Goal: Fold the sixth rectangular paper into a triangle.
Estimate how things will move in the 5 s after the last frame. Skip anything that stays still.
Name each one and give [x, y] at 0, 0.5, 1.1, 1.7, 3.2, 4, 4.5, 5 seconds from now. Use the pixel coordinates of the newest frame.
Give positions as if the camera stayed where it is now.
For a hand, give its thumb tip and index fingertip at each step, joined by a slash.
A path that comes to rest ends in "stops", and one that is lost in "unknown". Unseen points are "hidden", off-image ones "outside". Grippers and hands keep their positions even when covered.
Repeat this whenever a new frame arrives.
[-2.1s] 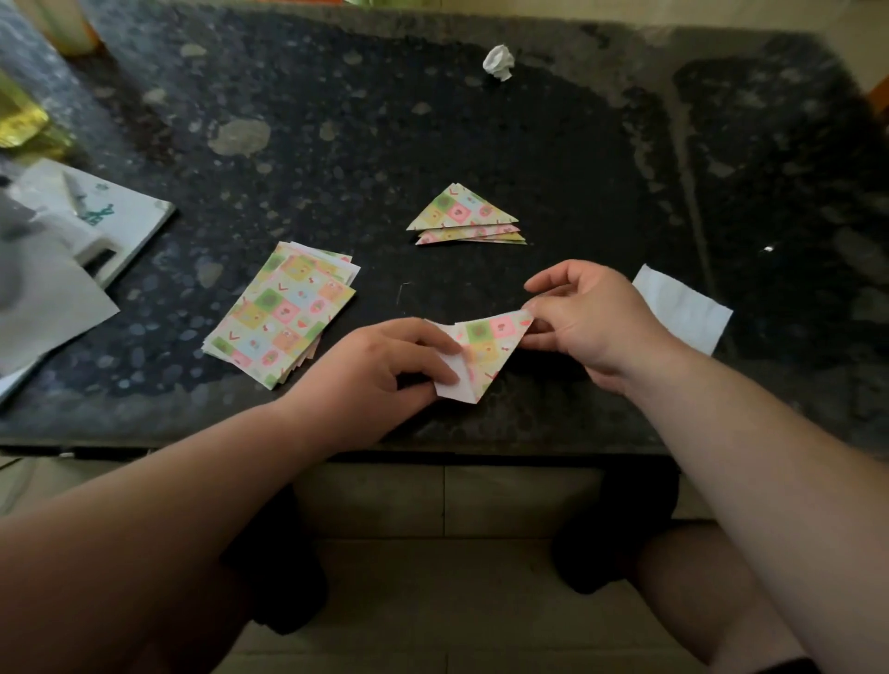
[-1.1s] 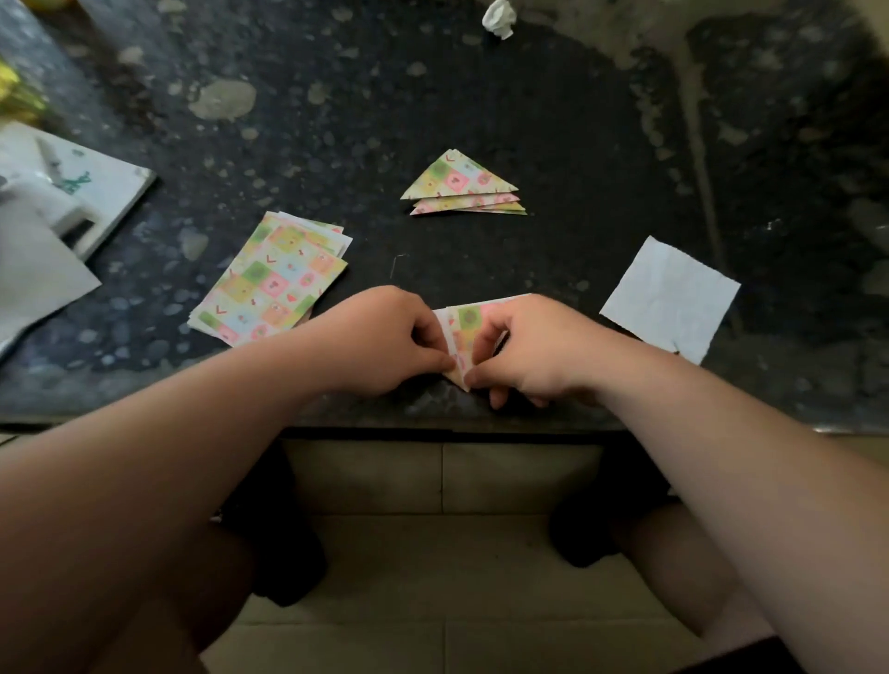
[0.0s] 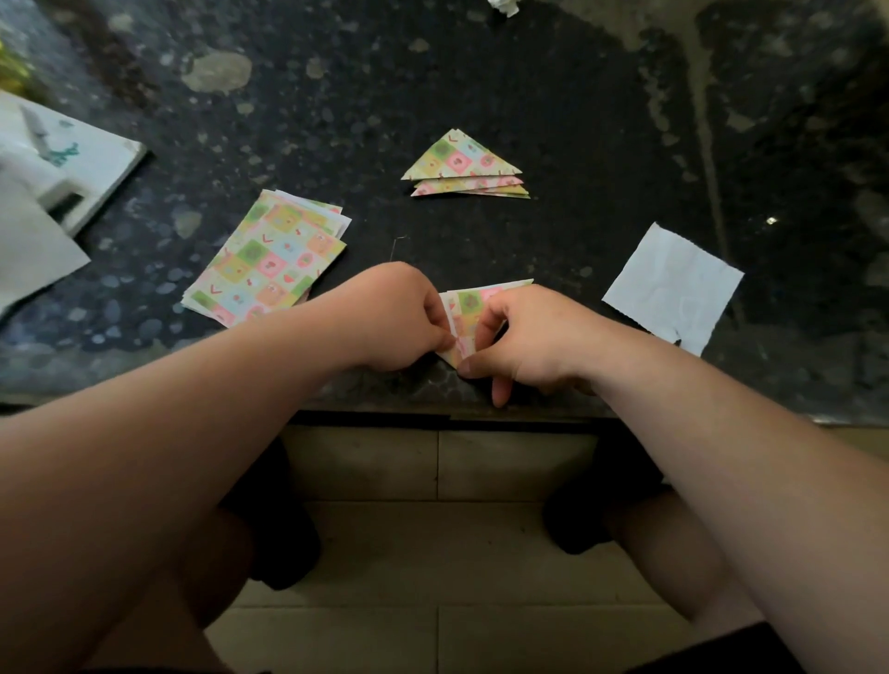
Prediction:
left hand: [453, 333]/[444, 340] [451, 339]/[437, 344] [443, 334]/[429, 347] [449, 336]/[431, 346] [448, 335]/[436, 342] [454, 529]/[440, 409] [467, 459]/[453, 389] [446, 480]/[458, 358]
right hand: [456, 365]/[472, 355] [457, 374]/[474, 355] [458, 361]/[474, 357] [460, 365]/[473, 357] [458, 366]/[475, 353] [463, 364]/[480, 354] [457, 365]/[478, 355] [474, 368]/[480, 352]

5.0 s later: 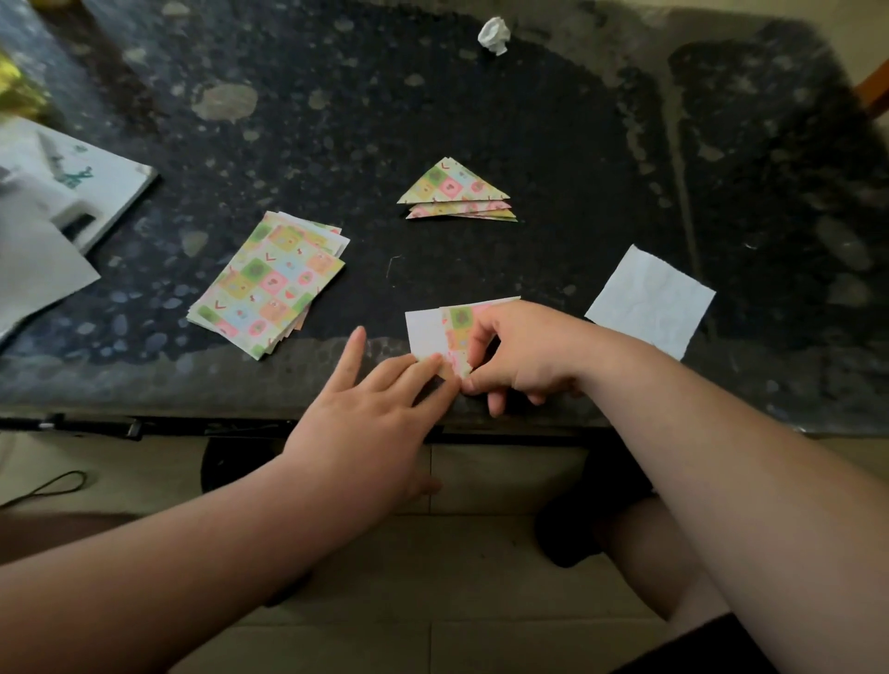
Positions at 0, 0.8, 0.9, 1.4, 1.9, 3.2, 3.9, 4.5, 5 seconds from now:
pastel patterned paper sheet: [456, 335] [456, 334] [457, 332] [457, 336] [456, 338] [460, 332] [491, 294] [495, 321] [505, 321]
left hand: [438, 487]/[449, 370] [436, 462]/[431, 336] [440, 465]/[443, 340] [425, 444]/[444, 343] [442, 372]/[433, 368] [426, 340]/[384, 341] [454, 304]/[454, 320] [458, 300]/[455, 304] [457, 319]/[459, 312]
right hand: [465, 380]/[470, 365] [461, 391]/[463, 364] [460, 392]/[439, 356] [467, 385]/[418, 349] [476, 359]/[479, 366] [463, 323]/[466, 274] [490, 317]/[496, 311] [508, 321]/[492, 307] [499, 304]/[489, 290]

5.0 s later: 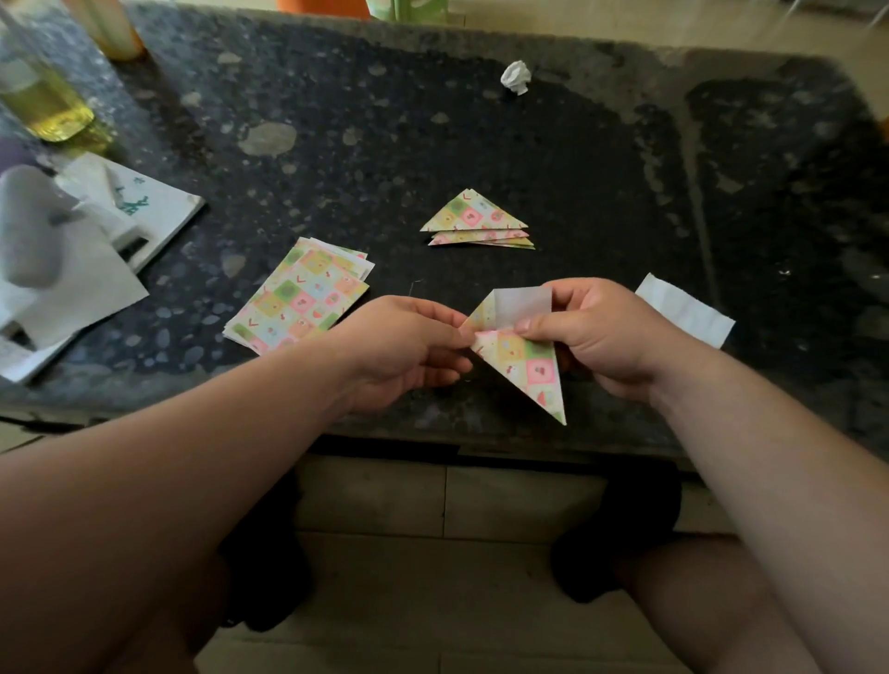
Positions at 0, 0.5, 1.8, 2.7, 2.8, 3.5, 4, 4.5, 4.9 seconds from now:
pastel patterned paper sheet: [521, 345] [523, 333] [500, 315] [492, 343] stops
left hand: [474, 341]/[476, 334] [483, 329]/[483, 327] [452, 323]/[469, 315] [460, 342]/[457, 355] [464, 347]/[459, 352] [527, 459]/[494, 356] [528, 468]/[515, 366] [524, 466]/[511, 365] [515, 456]/[484, 353]
right hand: [515, 327]/[505, 314] [505, 325]/[498, 303] [524, 328]/[505, 318] [493, 320]/[497, 319] [496, 334]/[495, 334] [493, 327]/[497, 332] [492, 327]/[498, 334] [497, 330]/[501, 331] [506, 350]/[501, 346]

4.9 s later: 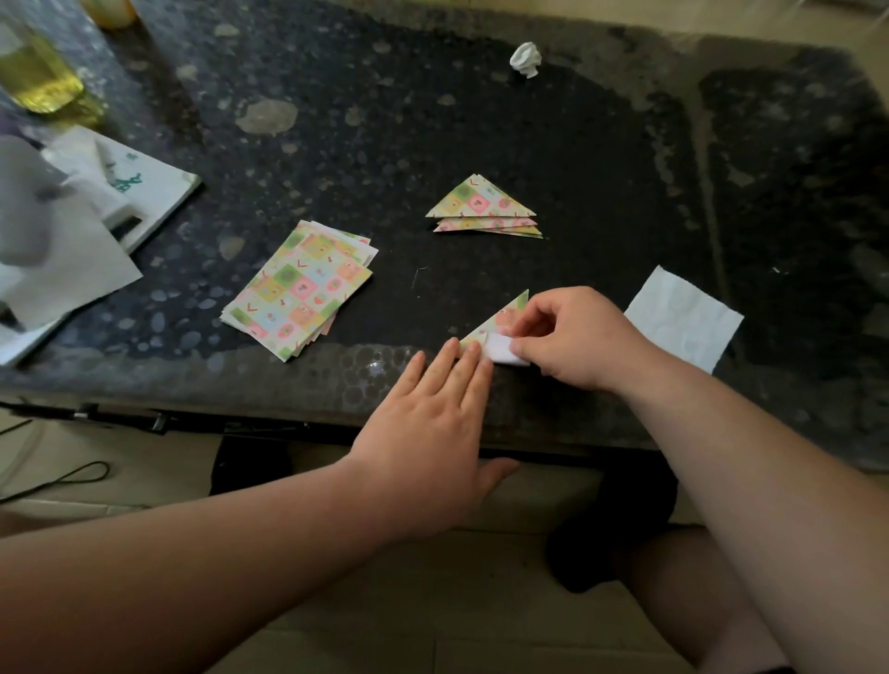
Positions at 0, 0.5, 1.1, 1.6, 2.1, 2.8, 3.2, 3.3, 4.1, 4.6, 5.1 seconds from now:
left hand: [522, 448]/[491, 343] [524, 442]/[485, 341] [521, 420]/[491, 333] [456, 354]/[449, 360] [462, 356]/[458, 364] [452, 351]/[444, 369] [465, 351]/[454, 374] [465, 346]/[448, 363] [543, 460]/[509, 353] [539, 450]/[511, 344] [533, 455]/[511, 353]
right hand: [512, 341]/[507, 336] [521, 335]/[514, 331] [522, 338]/[517, 334] [525, 337]/[519, 335] [532, 328]/[528, 325] [521, 334]/[524, 333] [516, 320]/[520, 327] [514, 319]/[518, 327] [512, 310]/[516, 319] [510, 312]/[515, 323] [504, 306]/[511, 321]

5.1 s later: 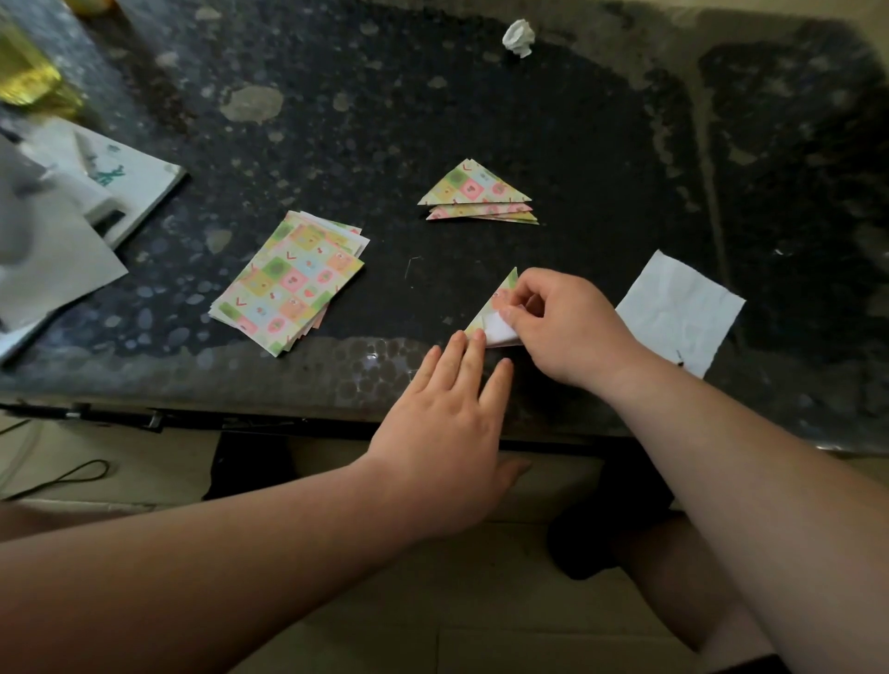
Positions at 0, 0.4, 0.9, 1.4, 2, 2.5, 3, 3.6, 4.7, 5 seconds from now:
pastel patterned paper sheet: [493, 318] [501, 316] [501, 317] [500, 318] [524, 247] [535, 264] [529, 279] [516, 290] [534, 277] [525, 278]
left hand: [531, 447]/[507, 343] [534, 452]/[513, 347] [541, 457]/[525, 352] [479, 324]/[458, 293] [494, 255]/[504, 264] [492, 258]/[496, 269] [498, 284]/[494, 292] [519, 265]/[499, 225] [492, 280]/[490, 283] [469, 262]/[480, 264]
right hand: [500, 295]/[506, 311] [512, 317]/[516, 307] [518, 327]/[516, 306] [517, 320]/[520, 298] [534, 333]/[523, 250] [539, 260]/[530, 275] [535, 257]/[529, 265] [519, 264]/[512, 272] [537, 267]/[538, 270] [535, 274]/[538, 270]

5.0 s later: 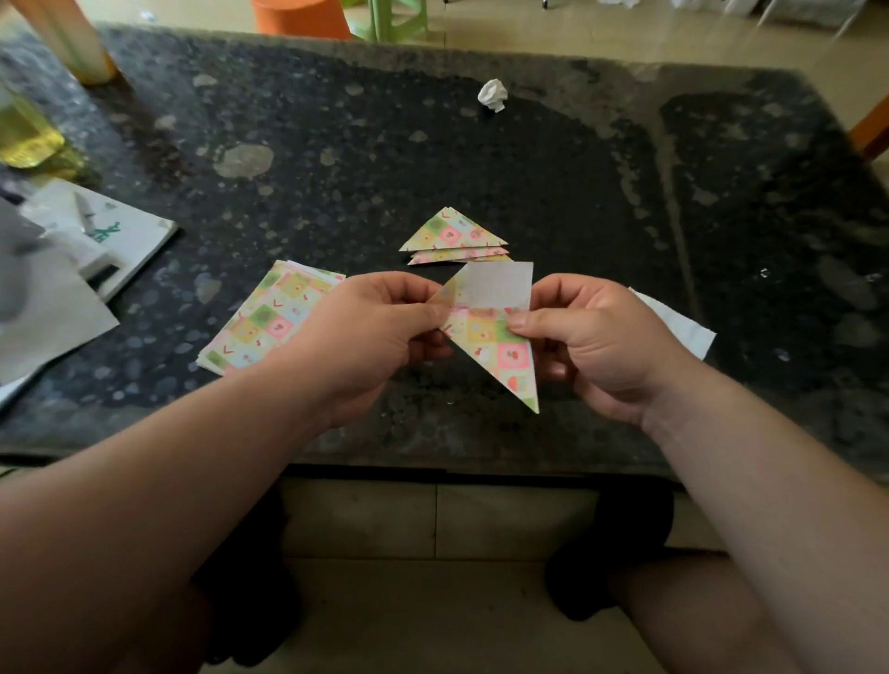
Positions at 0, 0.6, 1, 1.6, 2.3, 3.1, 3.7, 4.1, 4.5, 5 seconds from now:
pastel patterned paper sheet: [496, 324] [501, 318] [504, 316] [515, 328] [513, 338] [508, 371] [513, 369] [496, 364] [488, 370] [477, 374]
left hand: [443, 309]/[452, 312] [439, 313]/[457, 301] [445, 315]/[460, 303] [447, 313]/[465, 305] [473, 316]/[462, 315] [472, 342]/[479, 351] [470, 342]/[475, 348] [466, 323]/[444, 326] [464, 320]/[457, 317] [452, 311]/[456, 319]
right hand: [506, 319]/[507, 316] [515, 309]/[506, 302] [516, 305]/[503, 296] [512, 308]/[508, 299] [515, 313]/[503, 309] [485, 340]/[487, 342] [497, 330]/[496, 340] [492, 337]/[498, 341] [489, 343]/[500, 345] [482, 355]/[498, 361]

